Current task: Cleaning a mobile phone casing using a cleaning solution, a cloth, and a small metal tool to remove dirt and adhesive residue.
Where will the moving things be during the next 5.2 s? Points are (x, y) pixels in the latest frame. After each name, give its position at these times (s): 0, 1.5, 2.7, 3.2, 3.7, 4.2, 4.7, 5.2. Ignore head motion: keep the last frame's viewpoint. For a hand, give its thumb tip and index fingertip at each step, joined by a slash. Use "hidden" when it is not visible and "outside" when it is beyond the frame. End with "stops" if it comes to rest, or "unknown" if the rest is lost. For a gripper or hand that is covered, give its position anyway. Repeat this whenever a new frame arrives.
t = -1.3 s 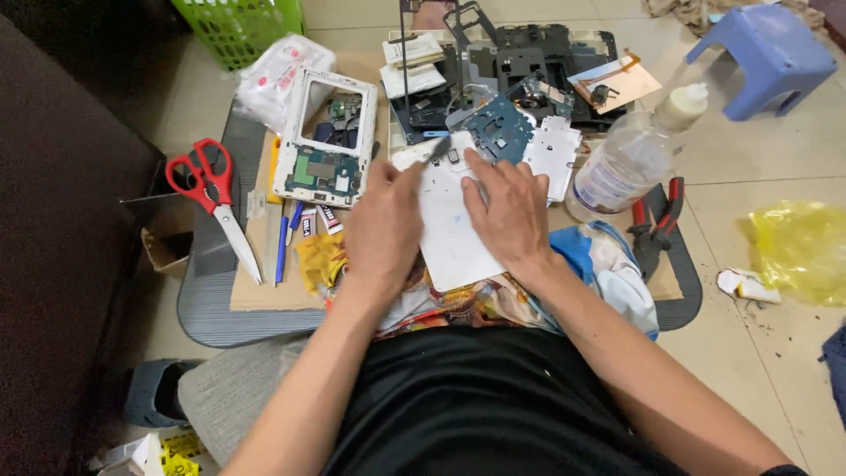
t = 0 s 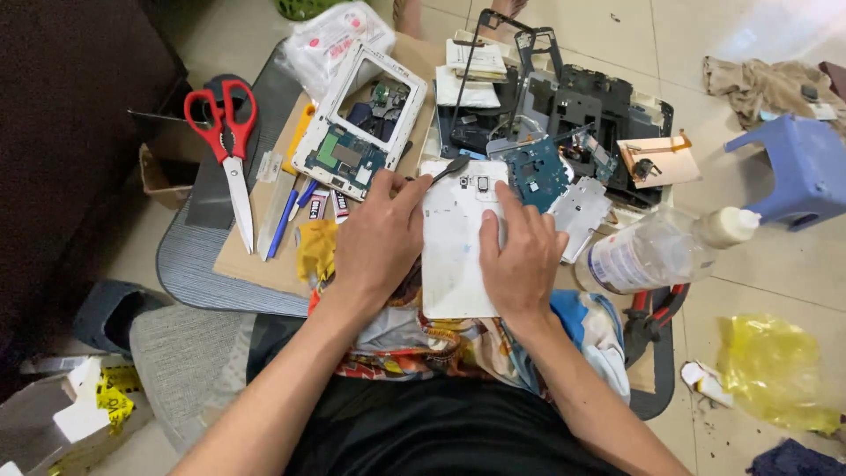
black and yellow toothbrush: (439, 176) (444, 186) (460, 194) (446, 192) (449, 189) (455, 195) (470, 200) (466, 195)
left hand: (415, 200)/(429, 182) (419, 208)/(435, 193) (433, 216)/(452, 201) (422, 217)/(436, 199) (423, 224)/(439, 198) (425, 223)/(442, 204) (446, 214)/(461, 204) (442, 214)/(455, 201)

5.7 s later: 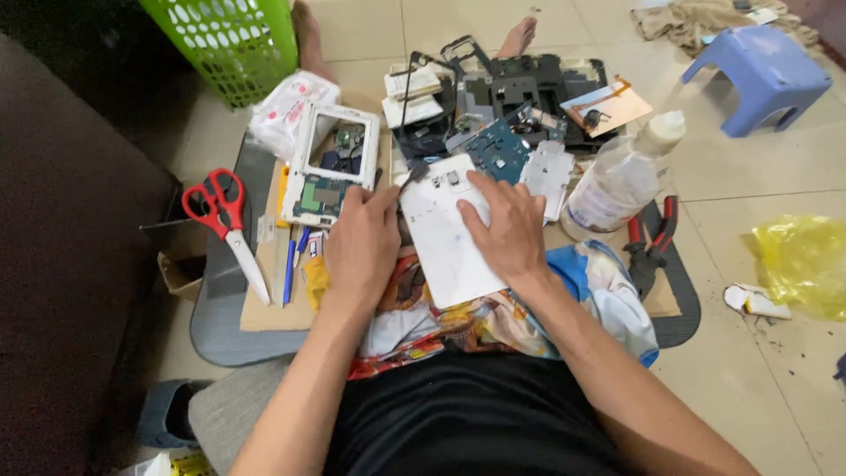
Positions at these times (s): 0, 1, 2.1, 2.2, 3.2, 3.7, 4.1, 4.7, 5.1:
black and yellow toothbrush: (404, 184) (421, 191) (436, 199) (420, 189) (413, 189) (416, 198) (392, 194) (425, 190) (422, 176)
left hand: (390, 206)/(397, 194) (406, 209)/(411, 200) (415, 214)/(427, 208) (403, 209)/(414, 198) (395, 213)/(405, 199) (397, 218)/(409, 210) (383, 217)/(389, 209) (409, 208)/(418, 200) (407, 193)/(411, 186)

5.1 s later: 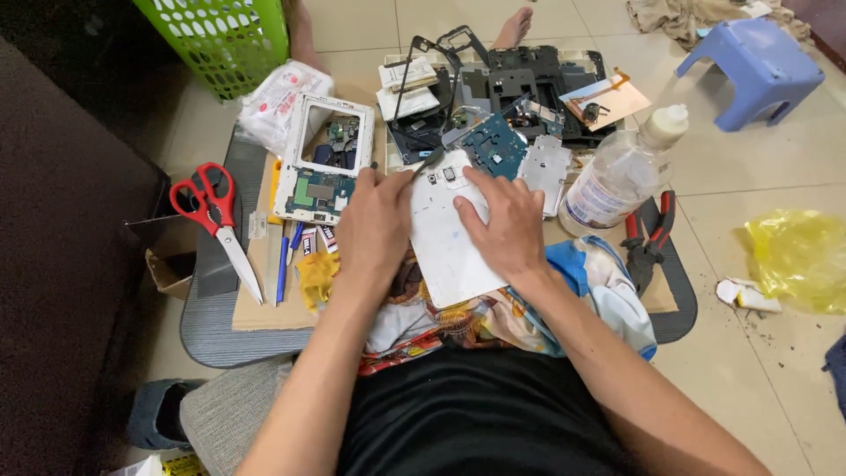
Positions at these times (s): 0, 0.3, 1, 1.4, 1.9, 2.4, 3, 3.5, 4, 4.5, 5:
black and yellow toothbrush: (420, 168) (423, 166) (414, 173) (409, 174) (423, 177) (417, 174) (427, 177) (423, 173) (413, 176) (418, 173) (379, 170)
left hand: (405, 186)/(409, 178) (405, 181)/(412, 176) (400, 190)/(404, 182) (398, 194)/(402, 184) (410, 195)/(413, 187) (403, 188)/(407, 183) (412, 195)/(417, 185) (408, 186)/(415, 182) (398, 191)/(402, 186) (402, 192)/(411, 182) (372, 191)/(371, 178)

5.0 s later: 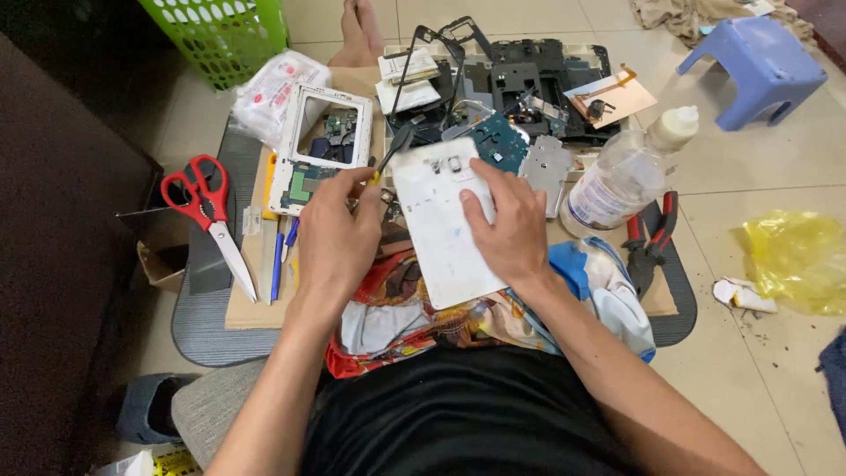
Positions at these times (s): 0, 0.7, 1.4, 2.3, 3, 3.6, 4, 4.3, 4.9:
white tablet back cover: (449, 222) (454, 206) (476, 205) (467, 200) (470, 212) stops
black and yellow toothbrush: (379, 169) (395, 160) (456, 186) (485, 187) (457, 180) (448, 193) (423, 189) (440, 193) (425, 194)
left hand: (372, 191)/(370, 177) (418, 172)/(419, 174) (436, 225)/(450, 193) (465, 223)/(480, 198) (434, 218)/(449, 194) (429, 233)/(441, 200) (415, 229)/(423, 196) (425, 233)/(435, 201) (413, 225)/(426, 195)
right hand: (465, 191)/(471, 163) (498, 169)/(490, 177) (500, 198)/(490, 172) (487, 213)/(485, 171) (487, 215)/(481, 178) stops

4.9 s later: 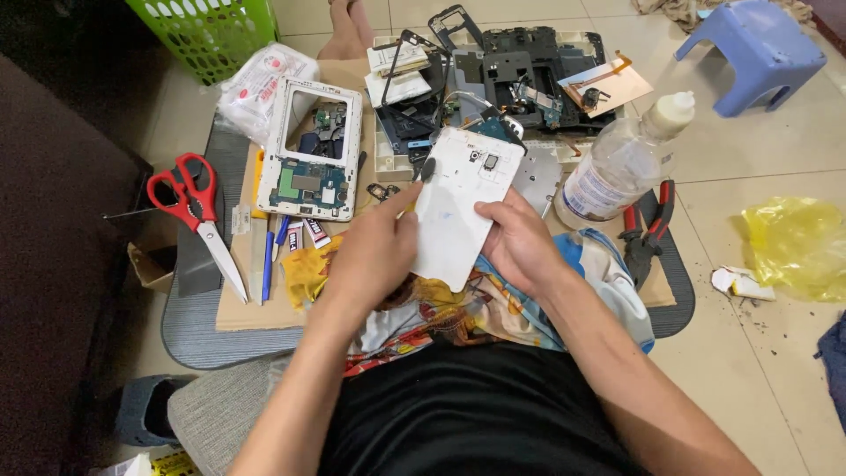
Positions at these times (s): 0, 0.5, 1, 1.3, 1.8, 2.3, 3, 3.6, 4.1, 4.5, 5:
white tablet back cover: (460, 208) (458, 209) (462, 209) (459, 211) (458, 212) (457, 213) (470, 217) (456, 230) stops
black and yellow toothbrush: (418, 189) (428, 182) (430, 182) (430, 164) (430, 163) (422, 179) (382, 180) (425, 188) (435, 188) (420, 182) (423, 179)
left hand: (405, 221)/(419, 190) (406, 225)/(421, 190) (415, 219)/(430, 188) (417, 198)/(429, 166) (413, 192)/(431, 161) (413, 212)/(423, 178) (383, 206)/(369, 179) (416, 220)/(418, 186) (412, 211)/(424, 192) (405, 209)/(411, 190) (405, 205)/(419, 184)
right hand: (480, 208)/(473, 176) (480, 210)/(473, 180) (482, 209)/(474, 178) (479, 210)/(471, 178) (479, 213)/(470, 178) (476, 211)/(466, 181) (477, 167)/(483, 173) (471, 195)/(487, 161) (473, 199)/(485, 157) stops

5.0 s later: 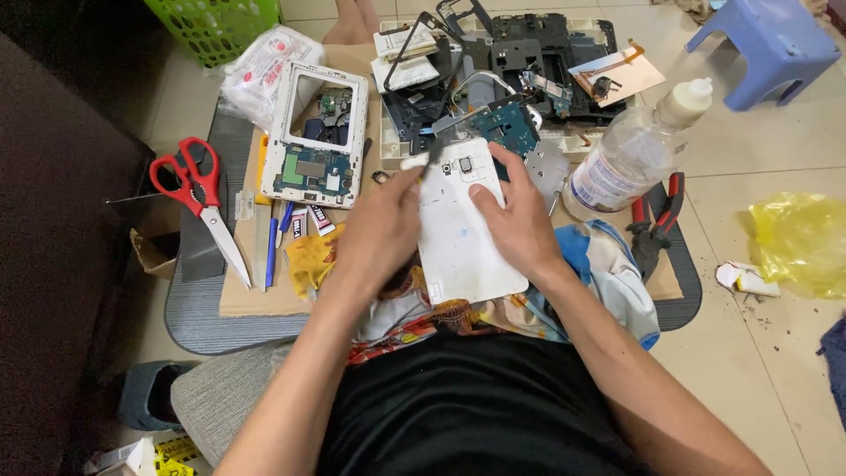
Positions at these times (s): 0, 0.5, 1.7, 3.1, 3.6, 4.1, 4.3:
white tablet back cover: (463, 221) (462, 218) (447, 182) (441, 192) stops
black and yellow toothbrush: (427, 167) (431, 175) (332, 160) (432, 158) (447, 171) (438, 165) (409, 154)
left hand: (409, 192)/(422, 171) (415, 197)/(423, 182) (351, 155)/(349, 146) (422, 190)/(428, 163) (431, 205)/(441, 177) (430, 201)/(442, 166) (396, 184)/(405, 153)
right hand: (479, 190)/(491, 146) (490, 182)/(495, 143) (595, 112)/(484, 126) (493, 202)/(492, 168) stops

